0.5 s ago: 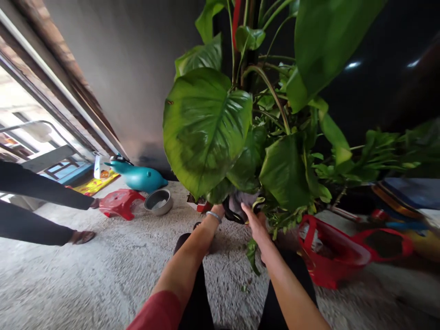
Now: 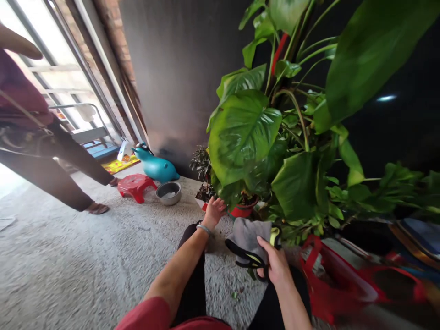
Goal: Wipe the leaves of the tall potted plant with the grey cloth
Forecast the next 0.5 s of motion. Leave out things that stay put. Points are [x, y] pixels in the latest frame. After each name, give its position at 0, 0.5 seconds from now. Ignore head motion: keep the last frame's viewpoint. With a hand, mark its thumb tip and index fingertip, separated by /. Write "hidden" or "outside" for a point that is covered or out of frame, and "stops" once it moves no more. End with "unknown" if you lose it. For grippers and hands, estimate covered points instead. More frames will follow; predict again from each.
grey cloth with yellow underside: [246, 210] [238, 215]

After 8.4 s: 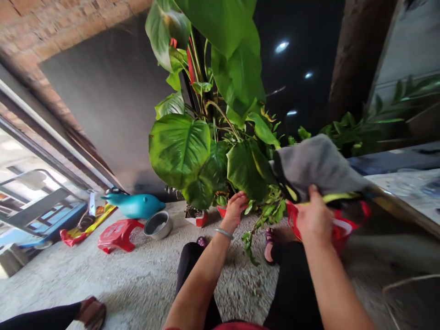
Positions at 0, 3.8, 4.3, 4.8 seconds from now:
grey cloth with yellow underside: [318, 171] [228, 218] [229, 201] hidden
left hand: [246, 196]/[244, 194] [209, 205]/[209, 210] [213, 205]/[214, 211] [245, 196]/[242, 190]
right hand: [294, 193]/[295, 192] [231, 218]/[240, 226] [236, 205]/[242, 214] unknown

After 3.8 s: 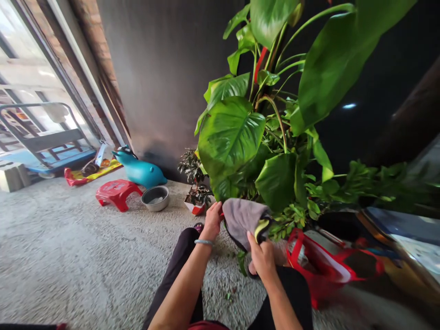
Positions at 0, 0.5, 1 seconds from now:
grey cloth with yellow underside: [245, 222] [253, 205] hidden
left hand: [224, 200]/[221, 204] [229, 202]/[227, 207] [265, 205]/[261, 197]
right hand: [250, 224]/[256, 235] [261, 213]/[263, 223] unknown

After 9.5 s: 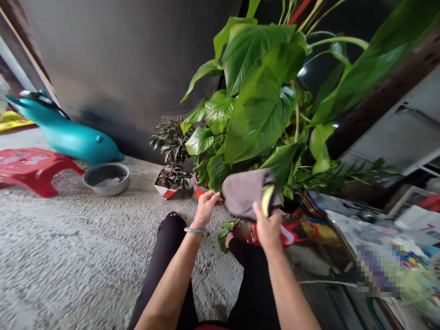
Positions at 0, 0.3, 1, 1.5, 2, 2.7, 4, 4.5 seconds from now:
grey cloth with yellow underside: [249, 193] [302, 192] [289, 194] [288, 182] [273, 207] [255, 236] [255, 244] [235, 249]
left hand: [221, 192]/[217, 200] [218, 190]/[213, 198] [223, 192]/[218, 197] [226, 195]/[220, 198] [230, 211]/[225, 208] [241, 222]/[239, 222] unknown
right hand: [255, 200]/[258, 203] [287, 205]/[289, 210] [286, 208]/[286, 209] [285, 199]/[283, 200] unknown

